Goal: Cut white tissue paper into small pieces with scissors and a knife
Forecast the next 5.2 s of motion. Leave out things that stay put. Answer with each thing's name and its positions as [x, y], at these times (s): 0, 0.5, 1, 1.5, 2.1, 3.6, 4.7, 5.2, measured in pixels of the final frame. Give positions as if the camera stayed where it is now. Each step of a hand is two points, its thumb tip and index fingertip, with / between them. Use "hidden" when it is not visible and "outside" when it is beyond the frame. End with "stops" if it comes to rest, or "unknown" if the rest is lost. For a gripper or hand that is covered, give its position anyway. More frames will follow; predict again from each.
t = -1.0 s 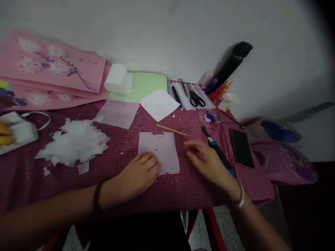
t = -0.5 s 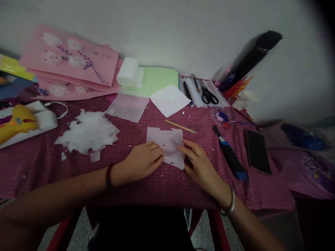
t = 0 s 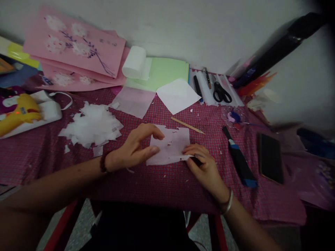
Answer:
white tissue sheet with ragged edge: [169, 146] [171, 162] [172, 156] [171, 158] [171, 168] [170, 164] [175, 164] [175, 164]
blue and black utility knife: [240, 158] [240, 158] [240, 158] [240, 158] [240, 158] [240, 158] [267, 178] [231, 204]
left hand: [164, 152]/[166, 143] [153, 178]/[153, 181] [156, 158]/[152, 165] [155, 172]/[156, 172] [146, 189]/[155, 181] [170, 222]/[180, 192] [176, 184]/[178, 176] [181, 180]/[179, 185]
right hand: [186, 157]/[183, 159] [192, 179]/[187, 181] [191, 167]/[194, 176] [190, 179]/[187, 178] [195, 191]/[190, 191] [187, 180]/[191, 186] [276, 197]/[258, 177] [222, 208]/[221, 195]

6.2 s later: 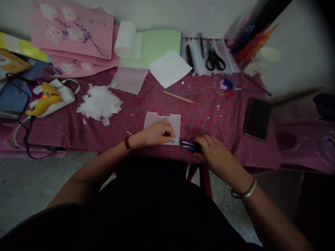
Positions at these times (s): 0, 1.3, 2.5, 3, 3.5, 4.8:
blue and black utility knife: [195, 146] [198, 147] [195, 151] [192, 154] [193, 154] [188, 146]
left hand: [171, 138]/[170, 141] [164, 157]/[178, 144] [167, 155]/[179, 140] [167, 156]/[179, 141] [168, 137]/[176, 125] [168, 133]/[175, 126]
right hand: [196, 151]/[194, 145] [202, 153]/[196, 144] [197, 157]/[194, 147] [196, 160]/[193, 151] [195, 160]/[193, 151] [191, 151]/[187, 142]

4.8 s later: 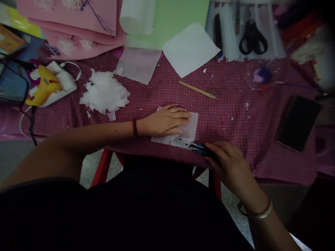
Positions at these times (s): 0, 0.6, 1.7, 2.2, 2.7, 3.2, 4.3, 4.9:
blue and black utility knife: [205, 151] [197, 148] [197, 155] [195, 151] [189, 150] [194, 153] [189, 150] [188, 150]
left hand: [182, 134]/[190, 125] [180, 145]/[192, 129] [182, 143]/[191, 128] [183, 137]/[190, 128] [181, 127]/[188, 129] [166, 134]/[167, 129] [154, 139]/[153, 141] [171, 144]/[180, 128]
right hand: [208, 156]/[203, 146] [199, 152]/[195, 143] [199, 161]/[195, 150] [196, 156]/[193, 146] [192, 154]/[188, 144] [197, 156]/[194, 145] [189, 152]/[186, 143] [189, 152]/[186, 143]

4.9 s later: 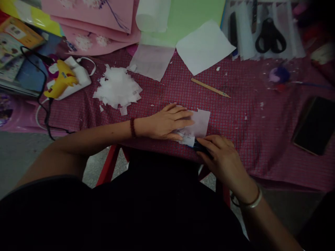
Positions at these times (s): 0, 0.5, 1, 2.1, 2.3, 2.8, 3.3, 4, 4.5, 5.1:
blue and black utility knife: [201, 147] [198, 153] [194, 146] [241, 144] [236, 143] [222, 138] [222, 138] [222, 138] [222, 138] hidden
black-handled scissors: [270, 34] [270, 34] [270, 34] [270, 34] [270, 34] [270, 34] [265, 32] [269, 26] [133, 94] [121, 93]
small strip of white tissue: hidden hidden hidden [181, 141] [181, 141] [151, 68] [158, 89] [135, 80] [94, 92] [79, 95]
left hand: [182, 140]/[191, 125] [180, 132]/[193, 124] [182, 133]/[193, 124] [176, 134]/[178, 132] [173, 135]/[174, 136] [154, 70]/[150, 73] [163, 93]/[170, 85] [137, 85]/[153, 54] [93, 104]/[116, 78] [80, 104]/[102, 77]
right hand: [199, 150]/[196, 141] [198, 158]/[195, 148] [195, 151]/[192, 142] [237, 153]/[243, 143] [233, 151]/[237, 141] [243, 123]/[243, 112] [260, 44]/[270, 39] [261, 41]/[272, 10] [140, 101]/[136, 94] [124, 100]/[127, 95]

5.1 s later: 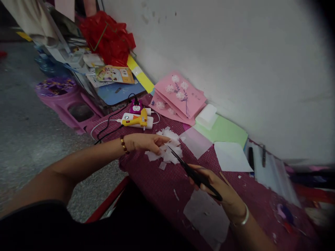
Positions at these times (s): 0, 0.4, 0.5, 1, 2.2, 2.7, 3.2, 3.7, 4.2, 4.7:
black-handled scissors: [195, 174] [190, 168] [191, 166] [191, 175] [182, 168] [182, 166] [182, 168] [181, 165] [184, 164] [193, 174]
left hand: [160, 159]/[180, 149] [161, 156]/[179, 143] [163, 151]/[175, 138] [166, 139]/[170, 127] [162, 145]/[170, 131] [162, 144]/[170, 131] [166, 141]/[170, 129] [165, 141]/[171, 131] [162, 141]/[169, 130] [176, 149]/[175, 145]
right hand: [199, 185]/[186, 167] [193, 177]/[183, 163] [193, 172]/[184, 160] [199, 181]/[185, 174] [187, 173]/[176, 169] [185, 167]/[178, 169] [186, 172]/[177, 167] [184, 168]/[176, 164] [191, 167]/[176, 165] [207, 183]/[183, 174]

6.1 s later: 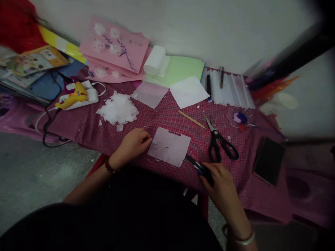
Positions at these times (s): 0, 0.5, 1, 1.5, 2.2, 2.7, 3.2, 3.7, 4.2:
white tissue sheet with ragged edge: [169, 146] [171, 147] [152, 141] [149, 139] [171, 151] [168, 154] [169, 151] stops
blue and black utility knife: [202, 171] [214, 167] [210, 160] [213, 170] stops
left hand: [151, 139]/[148, 144] [154, 146]/[155, 148] [137, 135]/[139, 130] [129, 136]/[136, 127] [156, 162]/[162, 158] [147, 161]/[154, 156] [153, 156]/[149, 159] [154, 155]/[149, 157] [148, 150]/[152, 145]
right hand: [203, 173]/[203, 162] [214, 172]/[216, 162] [205, 165]/[208, 157] [163, 153]/[159, 152] [185, 169]/[183, 171] [185, 171]/[180, 171] [184, 165]/[182, 166] [185, 164]/[184, 161] [185, 163]/[183, 158]

